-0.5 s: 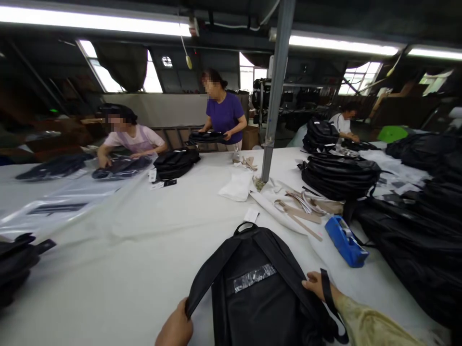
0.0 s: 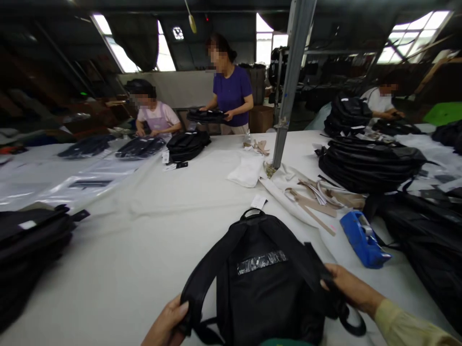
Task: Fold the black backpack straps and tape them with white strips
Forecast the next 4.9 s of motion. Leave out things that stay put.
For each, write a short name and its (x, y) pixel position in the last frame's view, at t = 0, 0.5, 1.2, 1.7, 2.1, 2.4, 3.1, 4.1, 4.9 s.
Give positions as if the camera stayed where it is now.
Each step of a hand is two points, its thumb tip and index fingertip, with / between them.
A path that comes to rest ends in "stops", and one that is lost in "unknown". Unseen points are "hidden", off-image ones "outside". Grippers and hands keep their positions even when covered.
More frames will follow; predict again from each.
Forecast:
black backpack: (265, 279) (268, 266) (264, 268) (261, 266) (263, 263) (265, 266) (264, 267) (268, 266) (260, 260)
left hand: (195, 295)/(199, 285) (218, 254)/(216, 255) (298, 234)/(297, 239) (298, 223)/(293, 235) (298, 223)/(293, 232) (293, 219)/(292, 229) (297, 217)/(293, 227) (299, 211)/(291, 217) (248, 259)/(241, 258)
right hand: (321, 283)/(316, 277) (330, 234)/(309, 223) (302, 234)/(295, 226) (308, 261)/(305, 262) (305, 251)/(303, 256) (307, 244)/(305, 249) (313, 240)/(309, 243) (311, 235)/(306, 236) (333, 266)/(330, 265)

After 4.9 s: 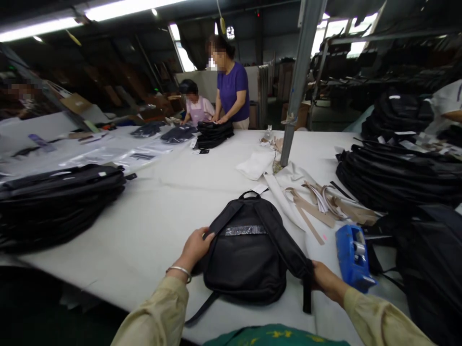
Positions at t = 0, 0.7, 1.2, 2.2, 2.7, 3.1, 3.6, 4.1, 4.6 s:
black backpack: (245, 248) (245, 249) (249, 249) (252, 246) (252, 243) (252, 246) (252, 247) (253, 242) (250, 243)
left hand: (218, 236)/(214, 233) (200, 269)/(196, 268) (228, 210)/(230, 211) (229, 209)/(234, 213) (223, 198)/(230, 203) (224, 188)/(231, 192) (207, 219)/(203, 207) (220, 271)/(237, 263) (212, 270)/(229, 265)
right hand: (301, 271)/(300, 270) (266, 273)/(260, 274) (222, 258)/(221, 251) (223, 233)/(223, 239) (217, 227)/(218, 232) (218, 235)/(222, 227) (275, 301)/(264, 266) (286, 281)/(277, 270) (278, 260)/(270, 251)

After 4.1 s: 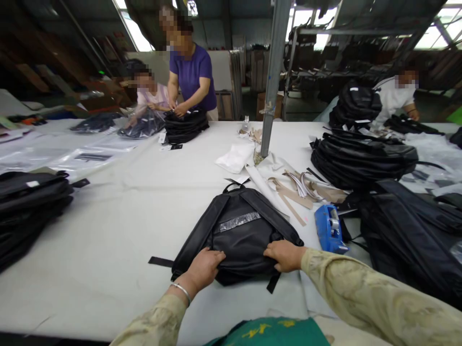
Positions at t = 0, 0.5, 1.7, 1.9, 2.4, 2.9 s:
left hand: (210, 270)/(227, 259) (201, 271)/(218, 262) (247, 251)/(252, 250) (252, 249)/(255, 250) (214, 254)/(224, 246) (221, 274)/(231, 260)
right hand: (276, 266)/(266, 257) (268, 247)/(259, 241) (277, 231)/(273, 226) (266, 257)/(262, 242) (270, 241)/(266, 240) (269, 255)/(257, 254)

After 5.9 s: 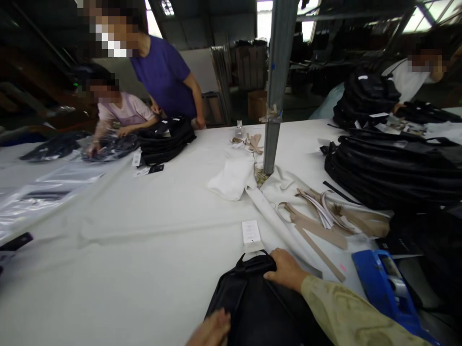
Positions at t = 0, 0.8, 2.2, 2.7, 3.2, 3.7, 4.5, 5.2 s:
black backpack: (263, 312) (270, 308) outside outside outside outside outside outside
left hand: (229, 320)/(231, 302) (244, 295)/(246, 279) outside/(280, 337) outside (334, 344)/(331, 323) (312, 312)/(322, 309) outside outside
right hand: (266, 275)/(269, 263) (273, 275)/(277, 274) (305, 316)/(295, 288) outside outside/(326, 344) outside outside outside

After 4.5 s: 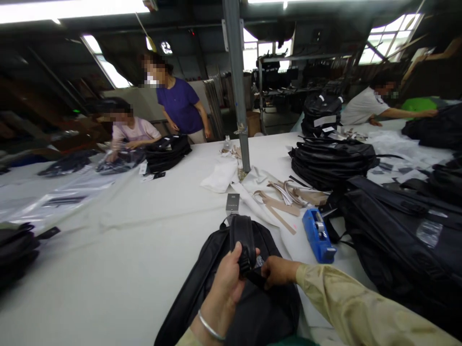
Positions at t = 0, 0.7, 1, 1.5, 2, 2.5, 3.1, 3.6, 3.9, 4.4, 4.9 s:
black backpack: (242, 288) (232, 288) (239, 290) (244, 275) (247, 274) (250, 274) (246, 285) (242, 288) (243, 288) (241, 289) (240, 291)
white paper strip with brown back: (282, 219) (282, 219) (282, 219) (282, 219) (271, 213) (266, 240) (271, 264) (275, 288) (278, 287) (274, 284) (259, 290)
left hand: (243, 242)/(250, 247) (243, 258)/(245, 264) (262, 303)/(267, 309) (263, 276)/(265, 277) unknown
right hand: (271, 291)/(269, 284) (270, 284)/(268, 281) (268, 278)/(266, 277) (266, 285)/(264, 282) (277, 216)/(277, 215) (279, 237)/(282, 240) (268, 285)/(267, 289) (285, 281)/(282, 280) (265, 270)/(268, 268) (282, 278)/(281, 278) (250, 289)/(254, 292)

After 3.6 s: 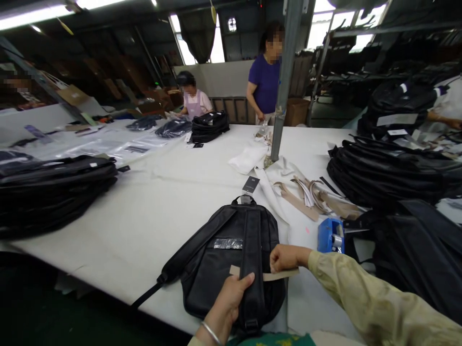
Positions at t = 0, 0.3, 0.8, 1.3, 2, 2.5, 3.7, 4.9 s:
black backpack: (232, 261) (232, 262) (231, 262) (229, 263) (229, 264) (230, 262) (235, 248) (235, 249)
white paper strip with brown back: (264, 276) (266, 276) (263, 272) (245, 271) (252, 275) (245, 270) (248, 263) (249, 264)
left hand: (255, 274)/(255, 277) (255, 274)/(255, 277) (254, 274)/(255, 278) (251, 271)/(254, 275) (247, 270)/(249, 273) (248, 272)/(254, 275) (248, 263)/(251, 268) (248, 264)/(250, 269)
right hand: (274, 274)/(272, 272) (257, 256)/(261, 255) (272, 270)/(271, 270) (238, 265)/(241, 270) (236, 277)/(241, 274) (246, 278)/(243, 273) (251, 271)/(249, 262) (332, 274)/(337, 281)

